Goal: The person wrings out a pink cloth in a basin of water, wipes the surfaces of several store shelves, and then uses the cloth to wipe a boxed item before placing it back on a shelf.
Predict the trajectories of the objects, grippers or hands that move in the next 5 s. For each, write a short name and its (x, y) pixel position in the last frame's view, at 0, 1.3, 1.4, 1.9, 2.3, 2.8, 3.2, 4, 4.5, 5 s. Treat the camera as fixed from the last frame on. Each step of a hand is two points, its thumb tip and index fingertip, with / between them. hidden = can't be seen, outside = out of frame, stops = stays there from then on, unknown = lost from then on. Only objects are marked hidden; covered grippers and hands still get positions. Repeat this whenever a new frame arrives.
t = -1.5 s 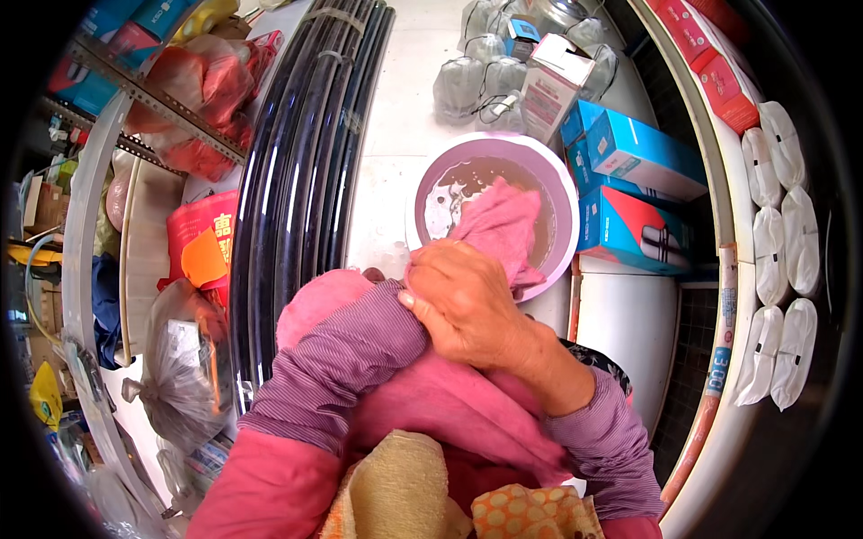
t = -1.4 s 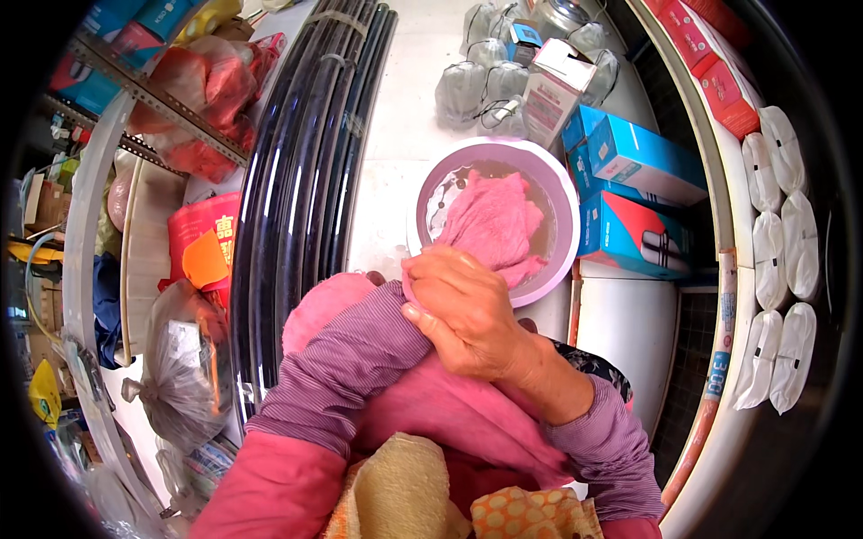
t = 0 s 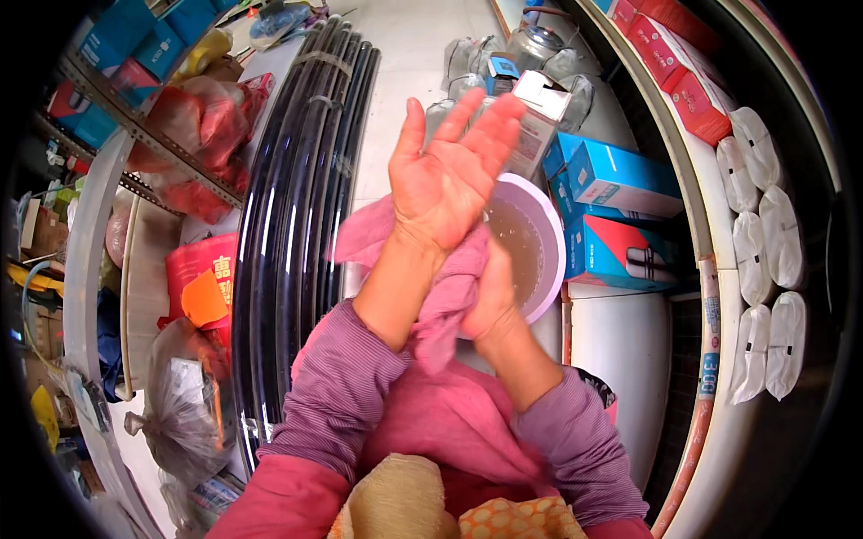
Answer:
small pink cloth: (442, 286) (527, 243) (513, 220) (583, 309) (532, 236) (537, 266) (479, 213) (540, 207) (487, 217) (486, 219)
left hand: (408, 104)/(476, 93) (528, 212)/(529, 201) (519, 209)/(515, 194) (565, 372)/(576, 333) (559, 299)/(556, 281) (473, 201)/(525, 209) (421, 153)/(463, 152) (470, 180)/(480, 184) (443, 179)/(482, 180) (449, 174)/(491, 179)
right hand: (480, 209)/(446, 200) (579, 174)/(551, 192) (575, 183)/(555, 192) (561, 183)/(545, 192) (470, 282)/(478, 275) (488, 267)/(482, 231) (496, 227)/(491, 178) (596, 186)/(563, 168) (455, 281)/(475, 213) (477, 252)/(525, 185)

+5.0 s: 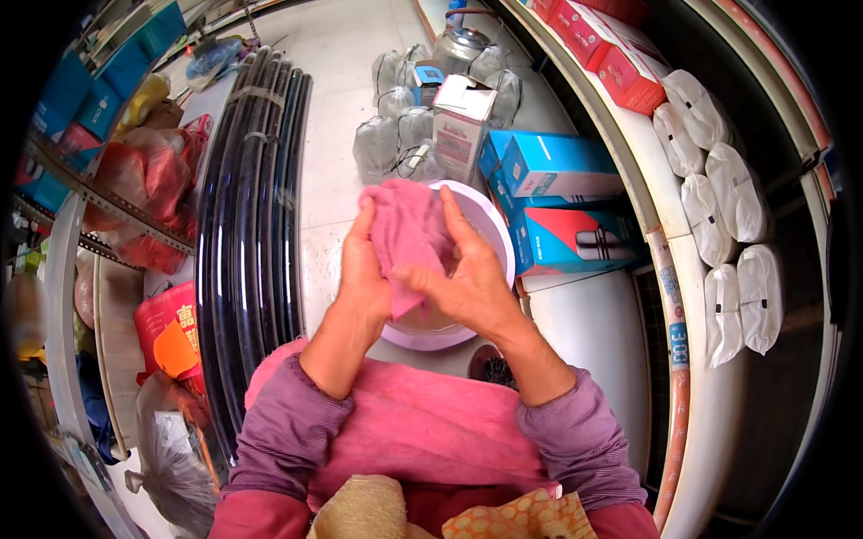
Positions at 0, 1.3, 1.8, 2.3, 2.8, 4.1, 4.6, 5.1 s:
small pink cloth: (407, 236) (386, 342) (345, 276) (399, 195) (489, 209) (476, 307) (599, 314) (626, 330)
left hand: (372, 196)/(415, 193) (442, 253)/(456, 254) (478, 320)/(489, 317) (452, 322)/(463, 314) (453, 327)/(469, 325) outside unknown
right hand: (407, 268)/(447, 194) (404, 347)/(389, 336) (356, 284)/(346, 270) (413, 213)/(407, 193) (496, 229)/(496, 217) (496, 273)/(472, 247) (629, 296)/(616, 263) (665, 326)/(652, 296)

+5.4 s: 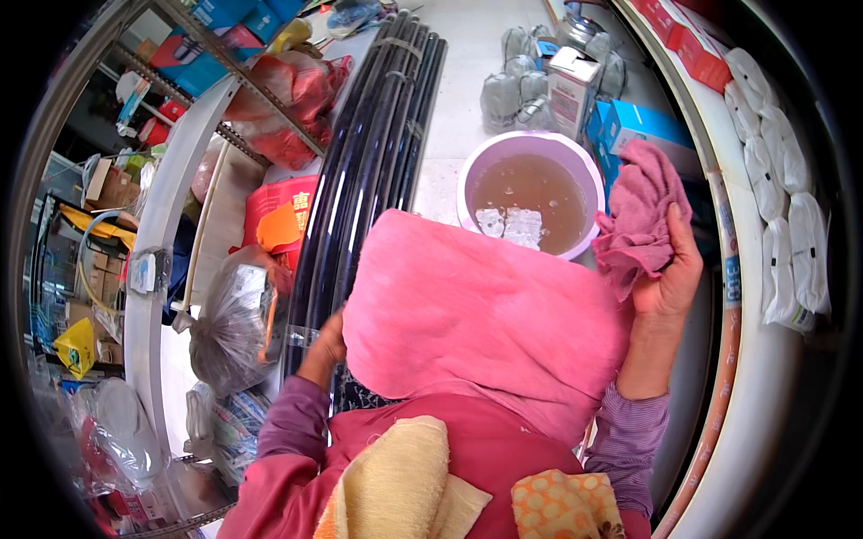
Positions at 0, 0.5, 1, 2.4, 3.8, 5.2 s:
small pink cloth: (639, 216) (586, 214) (580, 216) (591, 209) (532, 201) (570, 217)
large pink towel: (485, 321) (457, 314) (447, 320) (643, 387) (404, 270) (466, 318)
left hand: (353, 298)/(372, 303) (355, 280)/(365, 273) (294, 284)/(357, 293) (454, 439)/(588, 375) (309, 227)/(318, 224) outside
right hand: (677, 206)/(663, 182) (613, 197)/(602, 176) (604, 198)/(594, 180) (617, 195)/(604, 175) (556, 176)/(538, 164) (592, 198)/(579, 179)

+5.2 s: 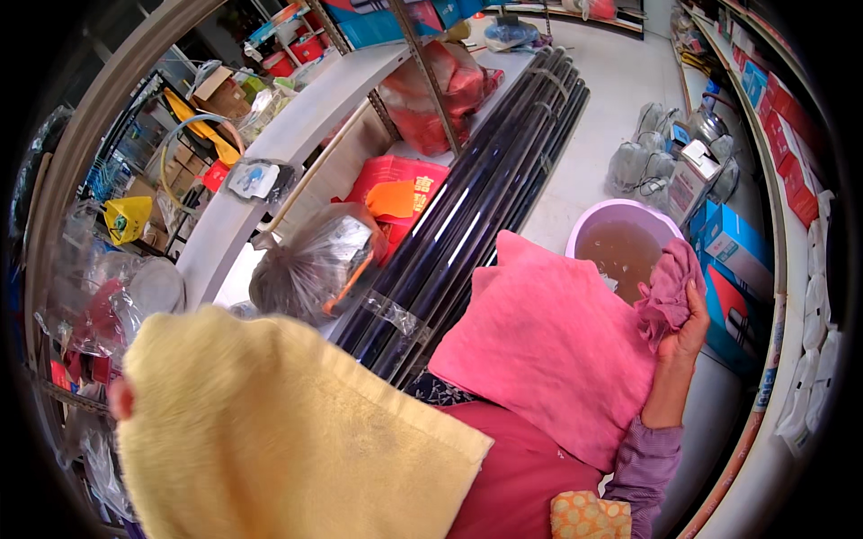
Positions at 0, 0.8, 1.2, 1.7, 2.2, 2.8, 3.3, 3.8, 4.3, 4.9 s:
small pink cloth: (667, 290) (655, 289) (662, 290) (660, 290) (657, 291) (655, 288) (658, 285) (661, 291) (666, 288) (723, 413)
left hand: outside outside outside outside outside outside outside outside outside/(511, 529) (445, 332)/(444, 313)
right hand: (690, 280)/(683, 261) (679, 275)/(675, 260) (682, 278)/(677, 260) (679, 277)/(677, 257) (680, 279)/(679, 261) (674, 274)/(674, 255) (673, 276)/(673, 258) (680, 282)/(678, 262) (679, 274)/(677, 256) (755, 405)/(751, 365)

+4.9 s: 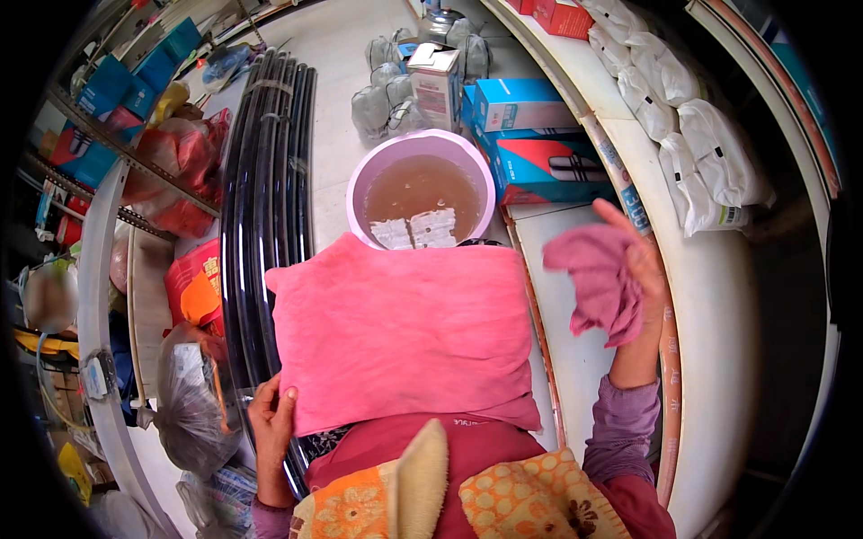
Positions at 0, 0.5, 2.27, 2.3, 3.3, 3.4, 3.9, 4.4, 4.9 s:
small pink cloth: (597, 278) (527, 302) (542, 264) (548, 274) (509, 266) (506, 259) (526, 315) (536, 399) (601, 361)
large pink towel: (405, 334) (420, 327) stops
left hand: (293, 392)/(282, 376) (264, 393)/(258, 381) (406, 173)/(409, 183) (405, 174)/(409, 183) (408, 189)/(410, 197) (410, 190)/(412, 197) (403, 188)/(406, 199) (402, 190)/(407, 201) (412, 191)/(415, 205)
right hand: (632, 248)/(597, 210) (528, 268)/(501, 254) (538, 282)/(538, 268) (543, 292)/(543, 279) (513, 270)/(521, 261) (512, 263)/(520, 252) (524, 331)/(536, 320) (536, 407)/(547, 402) (588, 343)/(603, 357)

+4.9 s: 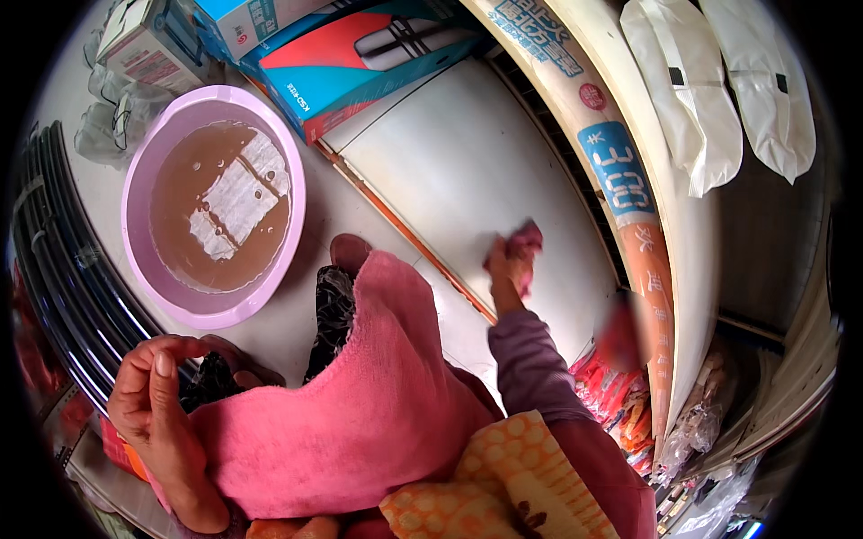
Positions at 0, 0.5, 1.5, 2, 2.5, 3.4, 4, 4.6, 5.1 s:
small pink cloth: (523, 249) (550, 224) (549, 222) (461, 141) (419, 186) (466, 278) (515, 312) (544, 385) (514, 372)
left hand: (159, 351)/(181, 349) (165, 356)/(180, 350) (193, 360)/(211, 350) (191, 364)/(205, 347) (187, 342)/(206, 343) (105, 374)/(116, 375) (93, 383)/(104, 385) stops
right hand: (499, 237)/(521, 241) (516, 210)/(523, 199) (533, 192)/(534, 175) (479, 148)/(473, 132) (445, 201)/(420, 190) (479, 296)/(481, 280) (508, 332)/(521, 321) (544, 388)/(542, 378) (535, 365)/(527, 359)

